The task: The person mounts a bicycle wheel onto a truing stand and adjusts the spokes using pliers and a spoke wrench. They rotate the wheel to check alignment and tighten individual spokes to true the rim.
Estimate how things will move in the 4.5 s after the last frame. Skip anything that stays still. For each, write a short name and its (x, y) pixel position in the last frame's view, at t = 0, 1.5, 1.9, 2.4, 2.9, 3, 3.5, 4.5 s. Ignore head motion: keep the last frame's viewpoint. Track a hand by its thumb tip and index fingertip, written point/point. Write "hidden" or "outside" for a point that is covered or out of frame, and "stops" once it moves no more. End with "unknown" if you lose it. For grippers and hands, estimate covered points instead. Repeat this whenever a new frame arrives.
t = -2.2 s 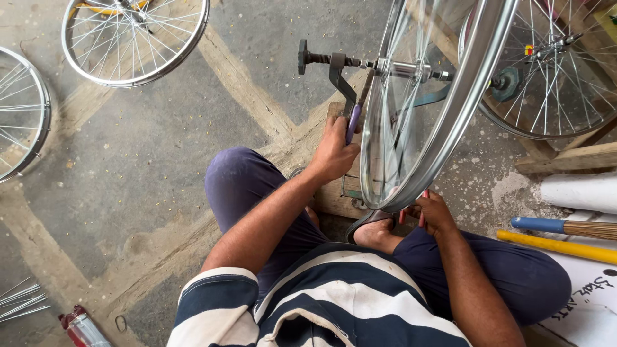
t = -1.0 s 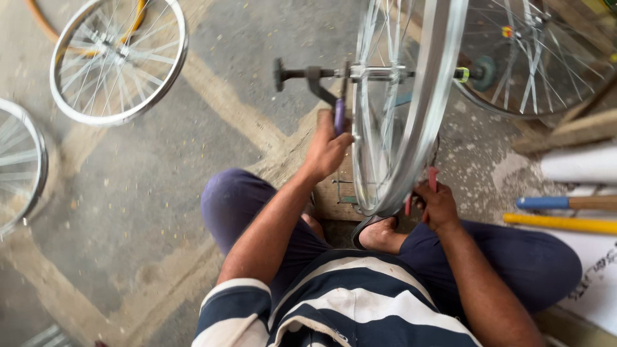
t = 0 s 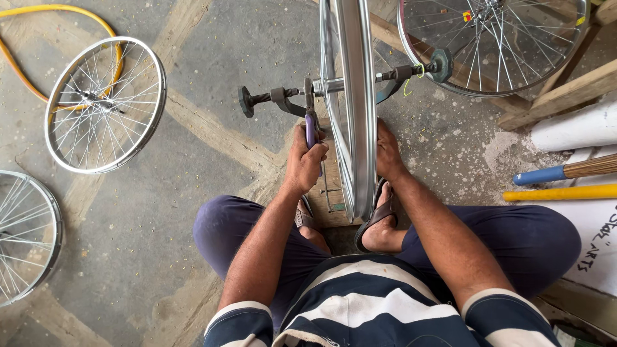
silver spoked bicycle wheel: (349, 85) (349, 85) (349, 85) (349, 85) (349, 85) (349, 85) (349, 85) (338, 73)
purple-handled pliers: (310, 116) (310, 116) (310, 121) (311, 120) (310, 121) (310, 123) (308, 114) (448, 174)
red-handled pliers: hidden hidden (390, 145) (391, 147) (393, 150) (393, 164) (394, 176) (476, 172)
left hand: (323, 145)/(318, 136) (323, 148)/(319, 138) (319, 147)/(316, 138) (322, 148)/(318, 139) (320, 149)/(316, 140) (322, 149)/(316, 137) (320, 157)/(314, 151) (385, 144)/(327, 79)
right hand: (364, 132)/(358, 120) (368, 132)/(361, 127) (380, 137)/(378, 153) (373, 145)/(366, 138) (382, 133)/(377, 143) (380, 134)/(375, 145) (389, 191)/(381, 183) (442, 192)/(449, 163)

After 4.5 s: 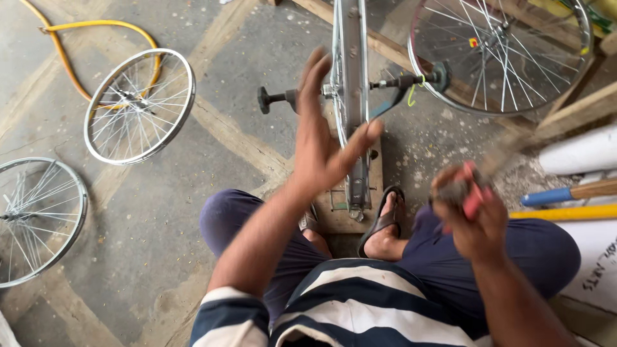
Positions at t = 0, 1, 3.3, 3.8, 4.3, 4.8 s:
silver spoked bicycle wheel: (351, 89) (349, 99) hidden hidden (396, 181) (391, 179)
purple-handled pliers: (449, 193) hidden (441, 226) stops
red-handled pliers: (474, 191) (441, 201) stops
left hand: (381, 149)/(334, 87) (340, 223)/(339, 206) (347, 241)/(336, 220) (344, 234)/(341, 217) stops
right hand: (437, 205)/(447, 179) (396, 155)/(403, 148) unknown

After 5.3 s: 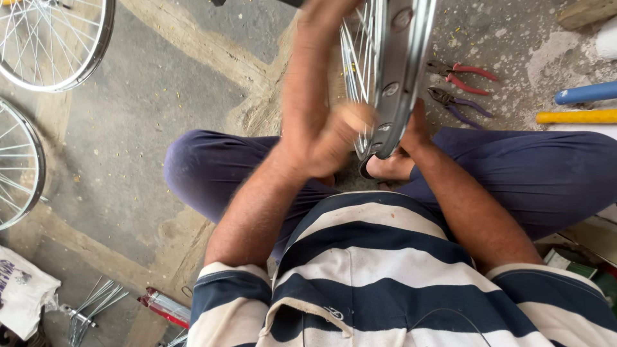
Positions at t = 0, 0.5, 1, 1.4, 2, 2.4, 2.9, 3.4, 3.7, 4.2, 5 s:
silver spoked bicycle wheel: (388, 58) (393, 64) (397, 64) (401, 63) (405, 54) (411, 33) (406, 23) (427, 17) (429, 15) (429, 14) (433, 18)
round metal spoke wrench: hidden hidden hidden hidden hidden hidden hidden (386, 62) (381, 69) (359, 82) (368, 83)
left hand: (369, 115)/(346, 28) (328, 131)/(333, 123) (349, 146)/(349, 124) (358, 159)/(349, 129) (358, 164)/(356, 141) (341, 57)/(327, 29) (354, 65)/(350, 55) (358, 47)/(359, 38) (356, 48)/(360, 40) (356, 46)/(359, 38) (368, 97)/(370, 74)
right hand: (383, 104)/(380, 95) (379, 109)/(376, 99) (377, 105)/(374, 95) (378, 101)/(375, 90) (382, 103)/(379, 92) (363, 122)/(360, 113) (384, 105)/(380, 96) (382, 71)/(371, 54) (376, 69)/(364, 58) (361, 76)/(358, 68) (378, 102)/(381, 79)

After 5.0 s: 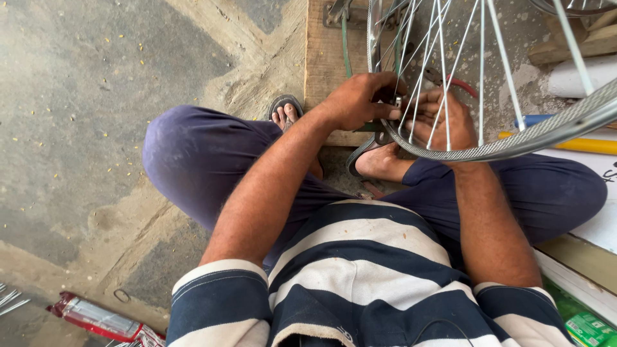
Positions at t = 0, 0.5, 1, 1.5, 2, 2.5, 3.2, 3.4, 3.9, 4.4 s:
silver spoked bicycle wheel: (482, 56) (489, 41) (484, 38) (478, 38) (481, 39) (479, 35) (478, 39) (480, 43) (480, 45) (483, 33)
round metal spoke wrench: (399, 101) (408, 107) (417, 87) (396, 101) (390, 97) (389, 93) (388, 88) (389, 87) (382, 88) hidden
left hand: (399, 115)/(401, 92) (398, 119)/(392, 93) (396, 60)/(387, 39) (399, 69)/(402, 54) (398, 71)/(396, 64) (422, 80)/(397, 28) (386, 59)/(393, 44) (386, 61)/(393, 47) (386, 88)/(393, 71) (390, 95)/(379, 69)
right hand: (407, 123)/(414, 100) (407, 109)/(403, 92) (407, 101)/(410, 74) (397, 116)/(398, 85) (383, 110)/(389, 87) (402, 83)/(395, 66) (394, 94)/(393, 75) (390, 99)/(392, 83) (392, 96)/(391, 86) (396, 121)/(403, 108)

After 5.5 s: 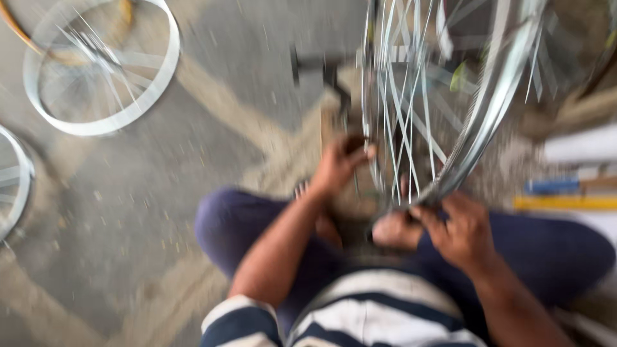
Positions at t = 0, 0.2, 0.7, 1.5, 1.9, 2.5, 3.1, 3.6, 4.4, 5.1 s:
silver spoked bicycle wheel: (439, 67) (448, 119) (439, 131) (434, 117) (424, 132) (427, 153) (439, 151) (439, 158) (428, 131) (430, 131)
round metal spoke wrench: hidden (383, 159) (388, 171) (389, 178) (406, 161) hidden hidden hidden (395, 167) (378, 173)
left hand: (376, 157)/(373, 144) (388, 167)/(383, 152) (390, 179)/(384, 162) (390, 165)/(381, 161) (410, 209)/(406, 186) (375, 218)/(377, 197) (407, 232)/(395, 207) (376, 222)/(376, 200) (389, 152)/(373, 128) (395, 154)/(380, 136)
right hand: (419, 214)/(424, 205) (403, 200)/(408, 192) (394, 200)/(401, 192) (392, 184)/(393, 173) (407, 170)/(412, 157) (403, 186)/(396, 183) (396, 177)/(390, 186) (397, 176)/(391, 182) (396, 170)/(395, 159) (382, 178)/(376, 168)

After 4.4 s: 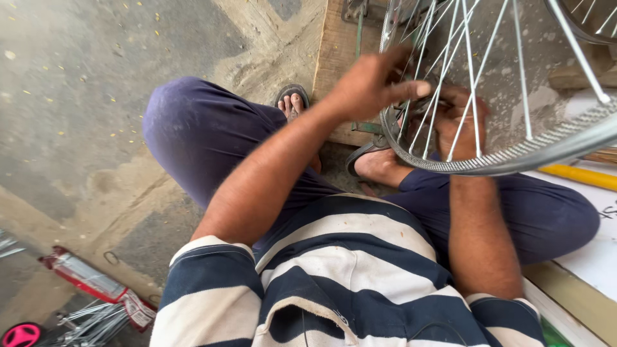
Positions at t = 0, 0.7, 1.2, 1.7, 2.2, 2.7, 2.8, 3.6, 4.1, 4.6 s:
silver spoked bicycle wheel: (496, 60) (494, 59) (504, 53) (506, 58) (506, 55) (508, 51) (510, 50) (508, 47) (511, 34) (530, 40)
round metal spoke wrench: (424, 99) (404, 105) (406, 102) (408, 98) (409, 95) (405, 95) (405, 93) (400, 97) (412, 109) (426, 125)
left hand: (431, 81)/(416, 38) (434, 82)/(418, 51) (439, 87)/(420, 55) (436, 82)/(416, 56) (413, 70)/(416, 58) (412, 72)/(419, 59) (411, 73)/(416, 58) (413, 85)/(414, 74) (410, 97)/(404, 68) (425, 144)/(425, 122)
right hand: (424, 103)/(428, 89) (408, 114)/(404, 97) (404, 115)/(410, 91) (400, 120)/(408, 90) (414, 97)/(412, 78) (400, 106)/(407, 78) (401, 107)/(407, 79) (409, 101)/(414, 83) (399, 127)/(411, 124) (424, 157)/(438, 150)

